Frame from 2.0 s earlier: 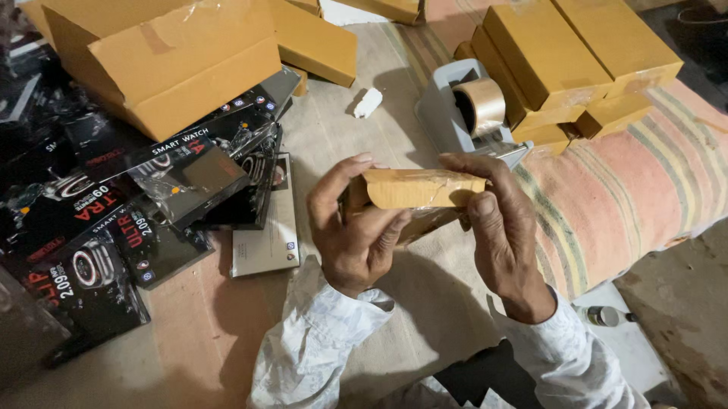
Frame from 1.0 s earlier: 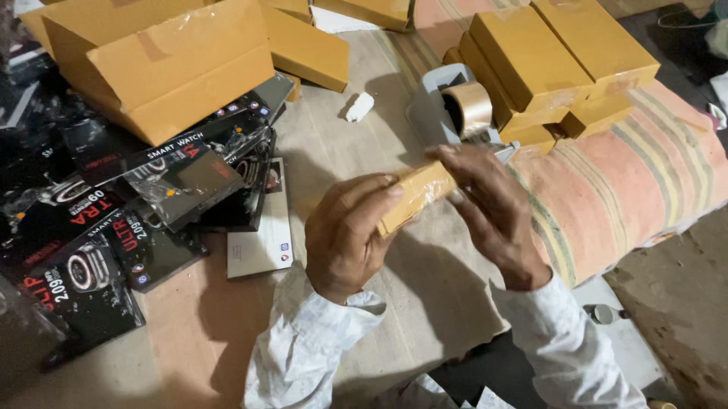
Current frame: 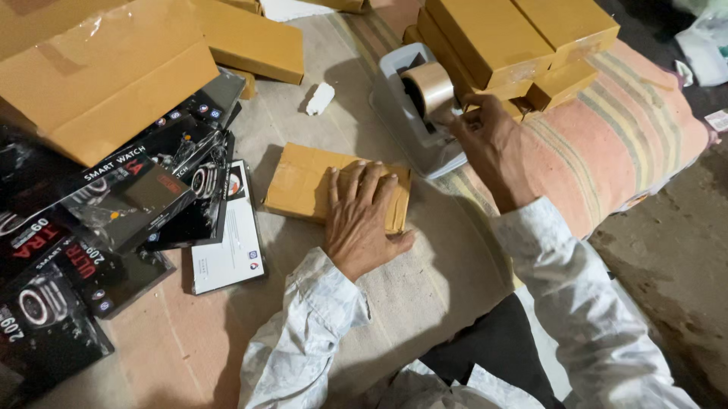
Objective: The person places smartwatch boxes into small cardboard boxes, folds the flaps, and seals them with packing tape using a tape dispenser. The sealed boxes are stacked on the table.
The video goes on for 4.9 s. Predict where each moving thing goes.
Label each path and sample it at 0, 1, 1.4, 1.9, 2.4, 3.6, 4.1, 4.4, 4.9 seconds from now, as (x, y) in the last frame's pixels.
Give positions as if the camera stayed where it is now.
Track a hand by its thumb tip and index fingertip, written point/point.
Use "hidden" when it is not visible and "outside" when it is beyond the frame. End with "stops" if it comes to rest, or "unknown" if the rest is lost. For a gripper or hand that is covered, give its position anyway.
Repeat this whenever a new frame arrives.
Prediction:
small brown cardboard box: (336, 189) (326, 187) (329, 186) (323, 188) (326, 189) (375, 221) (367, 218) (366, 206) (344, 170)
strip of clear packing tape: hidden (452, 142) (452, 150) (426, 182) (435, 222) (406, 220) (395, 215) (375, 200) hidden
left hand: (405, 236)/(389, 178) (402, 220)/(431, 171) (403, 221)/(422, 176) (381, 225)/(374, 159) (382, 239)/(364, 179) (382, 260)/(398, 238) (367, 264)/(374, 236) (341, 263)/(371, 216) (348, 209)/(325, 153)
right hand: (451, 118)/(470, 100) (471, 150)/(486, 134) (458, 163)/(462, 173) (431, 180)/(433, 177) (445, 230)/(437, 232) (422, 232)/(424, 240) (394, 233)/(396, 208) (365, 230)/(384, 171) (336, 205)/(343, 164)

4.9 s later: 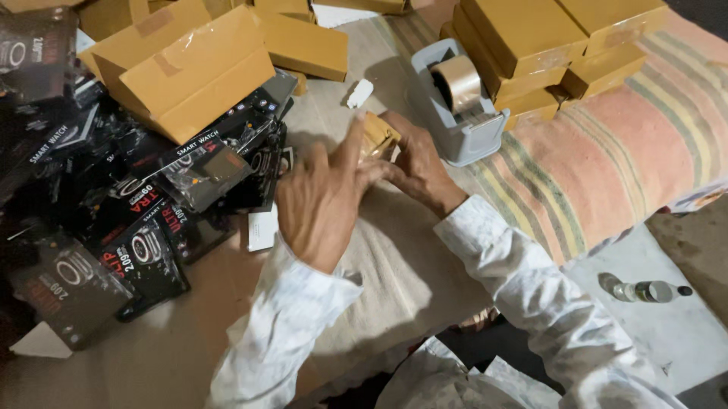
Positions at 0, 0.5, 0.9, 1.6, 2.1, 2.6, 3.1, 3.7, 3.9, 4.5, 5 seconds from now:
small brown cardboard box: (373, 142) (352, 176) (378, 187) (386, 195) (390, 177) (386, 180) (396, 180) (388, 175) stops
left hand: (376, 175)/(352, 125) (347, 184)/(326, 149) (330, 201)/(320, 160) (318, 172)/(324, 183) (314, 163)/(328, 173) (326, 160)/(329, 168) (325, 173)/(333, 178) (344, 159)/(335, 170) (346, 164)/(337, 173) (331, 175)/(335, 159) (335, 160)/(330, 147)
right hand: (369, 174)/(376, 140) (386, 188)/(383, 161) (385, 203)/(403, 153) (425, 154)/(447, 144) (334, 194)/(335, 145) (343, 167)/(367, 157) (343, 170)/(357, 172) (390, 126)/(402, 133) (389, 130)/(396, 131) (395, 134)/(400, 128) (371, 147)/(379, 141)

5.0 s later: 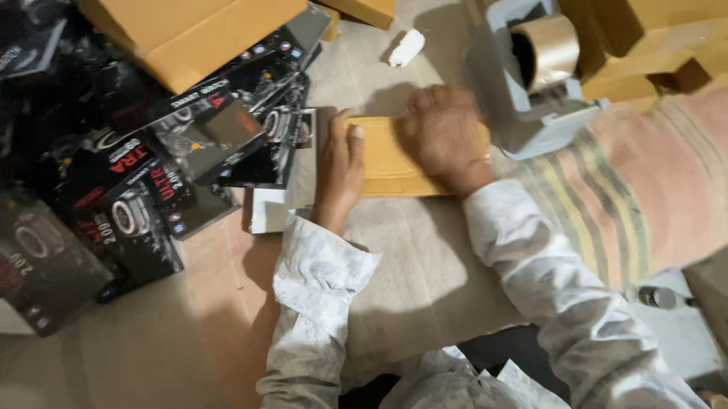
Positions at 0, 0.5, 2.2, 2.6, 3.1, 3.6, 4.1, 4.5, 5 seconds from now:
small brown cardboard box: (362, 8) (362, 8) (362, 8) (362, 8) outside (423, 175) (375, 211) (385, 231) (367, 211)
left hand: (353, 128)/(348, 110) (347, 129)/(346, 119) (398, 162)/(390, 155) (395, 148)/(386, 155) (347, 118)/(342, 109) (380, 133)/(382, 119) (294, 161)/(365, 119) (322, 154)/(324, 98) (318, 193)/(285, 153)
right hand: (399, 121)/(410, 114) (415, 203)/(436, 117) (615, 195)/(646, 167) (382, 76)/(383, 22) outside (461, 215)/(458, 183) (363, 178)/(387, 105) (378, 177)/(370, 141) (380, 140)/(383, 160)

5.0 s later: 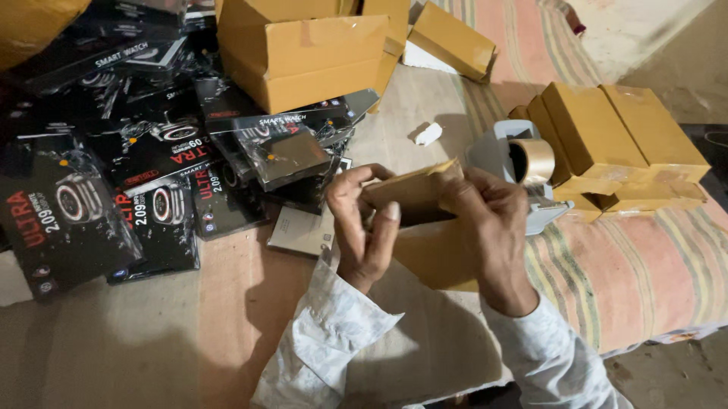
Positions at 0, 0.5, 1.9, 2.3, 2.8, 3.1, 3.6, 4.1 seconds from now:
small brown cardboard box: (427, 227) (470, 223) (329, 181) (331, 186) (420, 196) (468, 208) (469, 219) (447, 205)
black smartwatch box with white back: (307, 222) (307, 222) hidden hidden (627, 234) (635, 229) (562, 184) (439, 192)
left hand: (393, 207)/(372, 173) (440, 195)/(454, 170) (216, 145)/(253, 133) (270, 164)/(225, 145) (359, 186)/(369, 171) (453, 212)/(451, 190) (443, 210)/(443, 183) (409, 191)/(406, 161)
right hand: (449, 178)/(439, 195) (511, 175)/(493, 181) (357, 249)/(371, 213) (375, 238)/(374, 206) (650, 272)/(652, 252) (680, 276)/(670, 258) (599, 221)/(658, 181) (451, 230)/(517, 183)

